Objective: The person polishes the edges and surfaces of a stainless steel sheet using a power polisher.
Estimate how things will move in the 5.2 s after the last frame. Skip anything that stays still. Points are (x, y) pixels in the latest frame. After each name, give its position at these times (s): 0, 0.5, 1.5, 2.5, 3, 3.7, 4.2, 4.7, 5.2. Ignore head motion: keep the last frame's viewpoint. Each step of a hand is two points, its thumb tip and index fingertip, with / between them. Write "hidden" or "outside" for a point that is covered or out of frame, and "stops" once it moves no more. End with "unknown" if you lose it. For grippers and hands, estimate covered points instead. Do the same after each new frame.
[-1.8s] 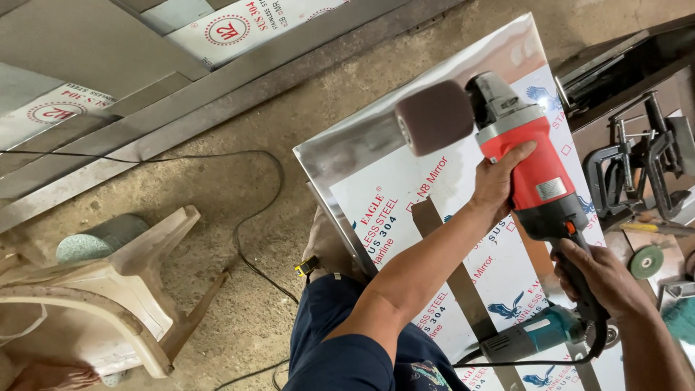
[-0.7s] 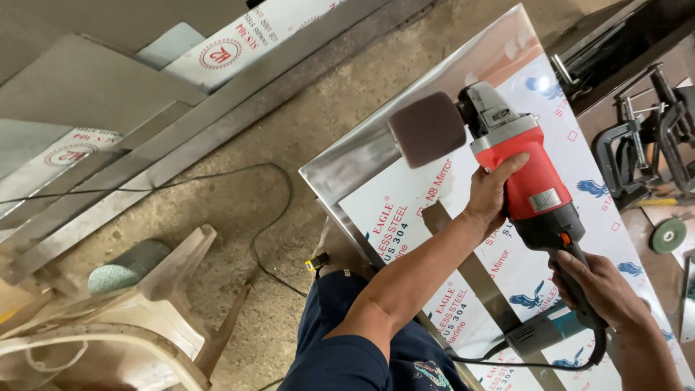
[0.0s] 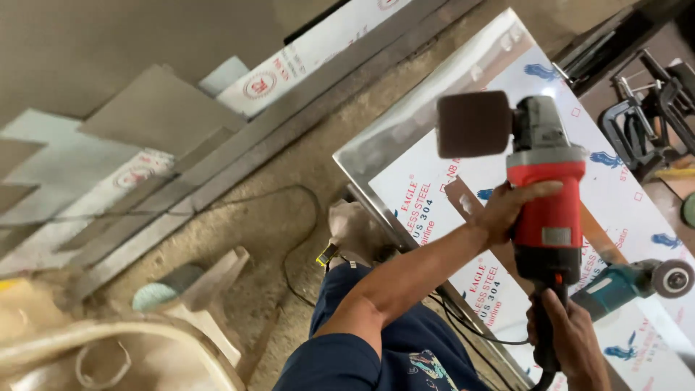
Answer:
red power polisher with abrasive drum: (543, 201) (501, 244) (340, 267) (342, 89) (338, 82) (346, 80) (350, 82) (350, 80) (348, 74)
left hand: (550, 186)/(554, 180) (523, 223)/(528, 230) (373, 272)/(364, 279) (364, 92)/(351, 109) (348, 91)/(342, 106) (352, 91)/(341, 104) (354, 93)/(344, 106) (355, 92)/(344, 105) (351, 81)/(340, 94)
right hand: (549, 292)/(534, 306) (414, 313)/(409, 315) (248, 207)/(253, 215) outside outside outside outside outside outside

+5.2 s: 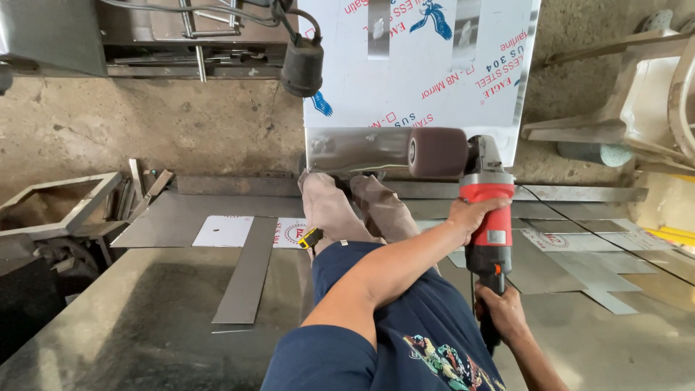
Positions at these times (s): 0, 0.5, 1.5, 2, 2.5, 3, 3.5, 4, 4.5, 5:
red power polisher with abrasive drum: (488, 210) (496, 213) (448, 202) (442, 205) (444, 210) (453, 208) (428, 208) (397, 201) (401, 203) (392, 198)
left hand: (508, 206)/(494, 200) (516, 207)/(502, 201) (464, 194)/(454, 190) (456, 198)/(448, 196) (460, 202)/(452, 199) (466, 202)/(457, 199) (442, 199)/(435, 196) (409, 193)/(407, 192) (411, 193)/(406, 191) (402, 190)/(399, 190)
right hand: (478, 286)/(479, 292) (482, 289)/(482, 300) (442, 280)/(445, 292) (436, 286)/(437, 294) (437, 293)/(436, 299) (439, 288)/(439, 298) (422, 293)/(422, 300) (395, 286)/(395, 295) (396, 290)/(394, 295) (391, 284)/(393, 298)

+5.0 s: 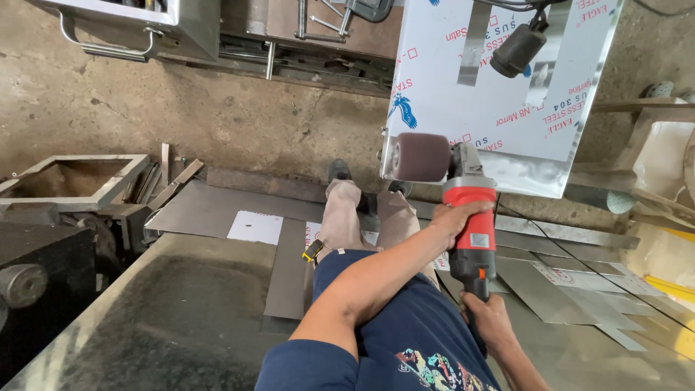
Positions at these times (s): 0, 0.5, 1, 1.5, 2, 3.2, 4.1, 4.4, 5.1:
red power polisher with abrasive drum: (471, 213) (469, 215) (466, 221) (479, 224) (480, 222) (494, 228) (524, 234) (567, 243) (579, 244)
left hand: (488, 206)/(473, 206) (487, 210)/(473, 209) (484, 214)/(473, 214) (497, 219)/(482, 218) (500, 214)/(482, 213) (517, 221)/(503, 216) (550, 227)/(534, 224) (594, 236)/(572, 232) (609, 240)/(584, 234)
right hand: (463, 294)/(463, 308) (462, 297)/(462, 308) (462, 303)/(461, 315) (470, 307)/(469, 320) (471, 302)/(468, 314) (482, 308)/(482, 317) (508, 308)/(505, 315) (549, 312)/(546, 323) (561, 313)/(553, 318)

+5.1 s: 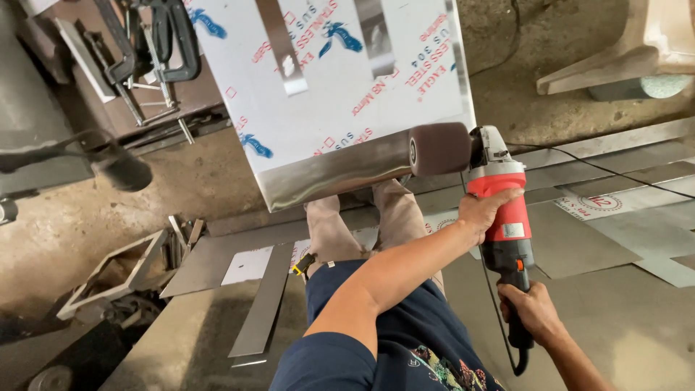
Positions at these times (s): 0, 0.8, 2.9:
red power polisher with abrasive drum: (501, 202) (345, 230) (555, 87)
left hand: (517, 193)/(504, 188) (345, 222)/(348, 217) (528, 79)/(511, 51)
right hand: (502, 287)/(499, 292) (364, 312)/(372, 305) (541, 180)/(538, 175)

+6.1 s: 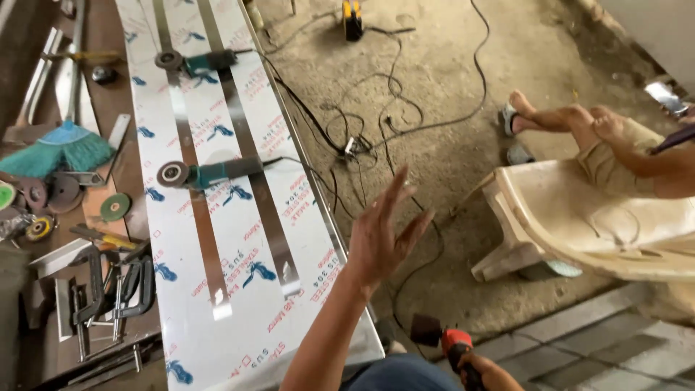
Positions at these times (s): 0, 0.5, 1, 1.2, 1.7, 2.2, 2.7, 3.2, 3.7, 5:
red power polisher with abrasive drum: (456, 343) (453, 332) (449, 321) (450, 305) (392, 283) (352, 283) (346, 287) (347, 288) stops

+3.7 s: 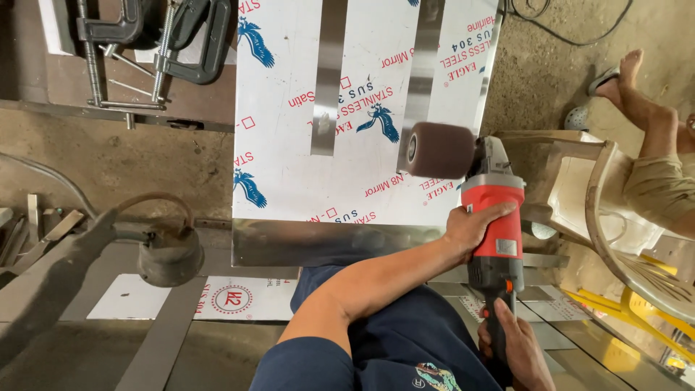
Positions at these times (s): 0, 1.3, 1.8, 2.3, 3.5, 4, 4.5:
red power polisher with abrasive drum: (494, 216) (497, 216) (498, 208) (497, 204) (473, 211) (412, 197) (404, 189)
left hand: (510, 204)/(501, 208) (513, 206)/(507, 206) (512, 198)/(504, 200) (510, 197)/(503, 198) (487, 204)/(476, 204) (425, 188)/(426, 190) (413, 178)/(416, 186)
right hand: (501, 299)/(483, 316) (503, 301)/(485, 316) (500, 290)/(483, 307) (499, 290)/(483, 306) (473, 298)/(452, 309) (423, 287)/(408, 300) (410, 280)/(398, 294)

